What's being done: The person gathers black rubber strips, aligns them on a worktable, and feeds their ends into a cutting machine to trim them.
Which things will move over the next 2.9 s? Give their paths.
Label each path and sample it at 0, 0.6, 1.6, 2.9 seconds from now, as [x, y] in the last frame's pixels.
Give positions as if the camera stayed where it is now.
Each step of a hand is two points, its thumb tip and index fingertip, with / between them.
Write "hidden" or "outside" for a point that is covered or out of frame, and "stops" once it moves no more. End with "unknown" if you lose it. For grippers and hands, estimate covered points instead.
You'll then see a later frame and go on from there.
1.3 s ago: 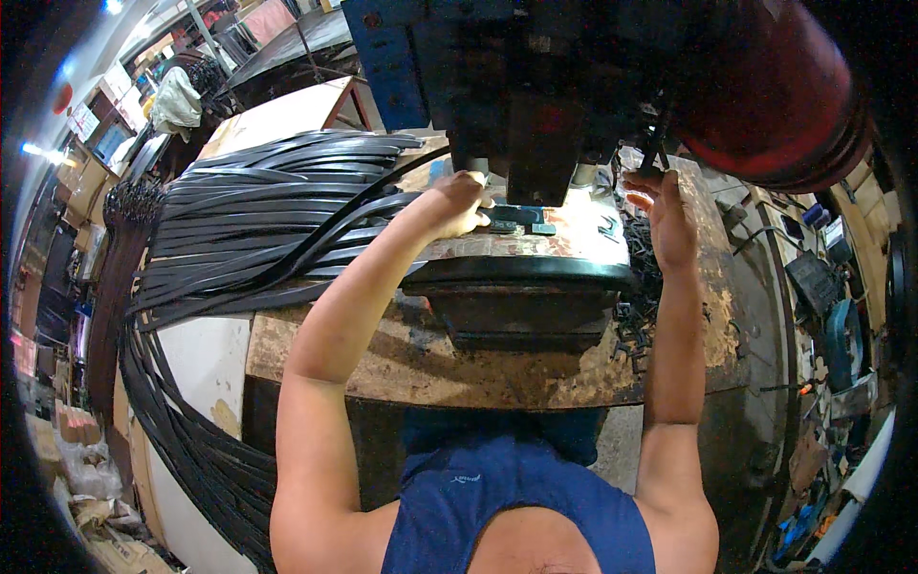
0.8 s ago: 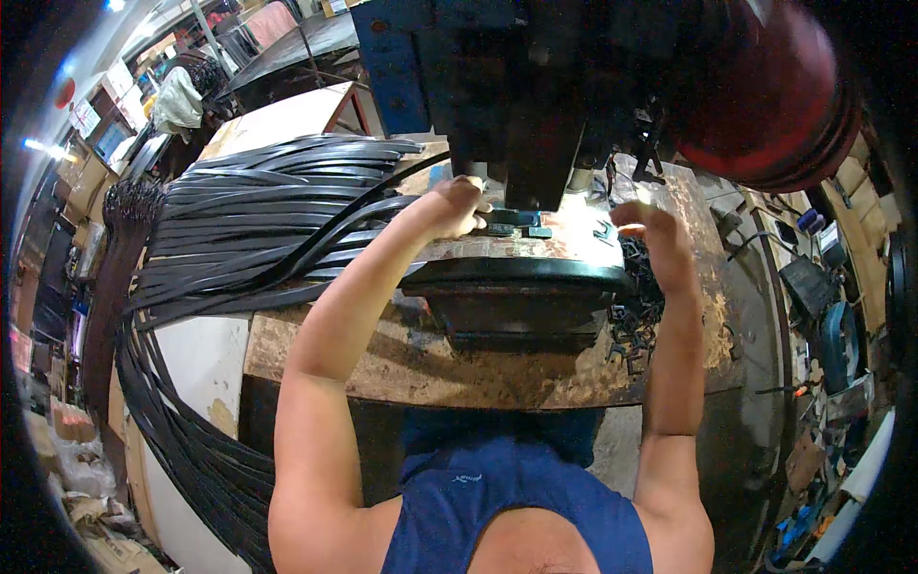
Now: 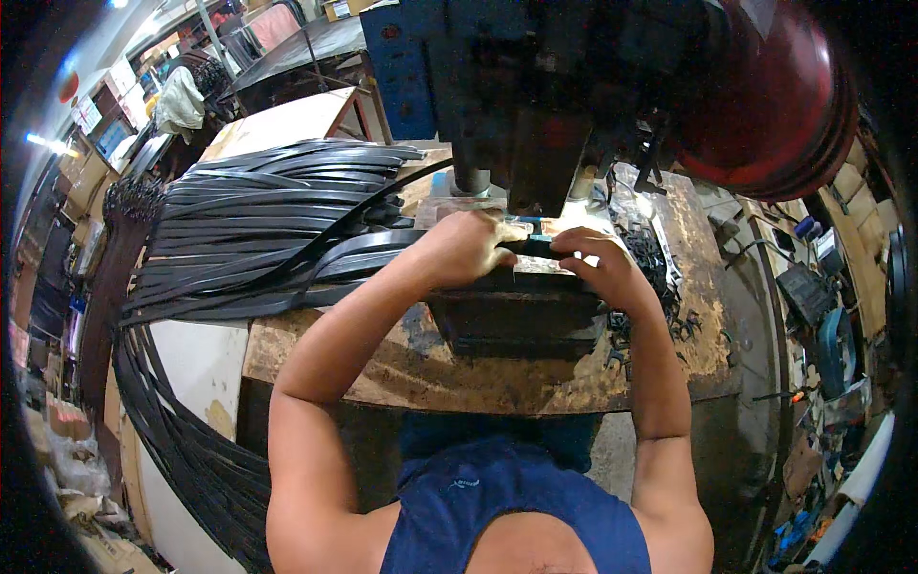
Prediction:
long black rubber strip: [531, 248] [508, 227] [498, 226] [507, 226]
left hand: [515, 262]/[509, 240] [467, 228]/[475, 219] [479, 232]/[479, 221] [483, 234]/[486, 222]
right hand: [564, 265]/[555, 247] [570, 246]/[569, 237] [628, 232]/[628, 226] [670, 181]/[639, 194]

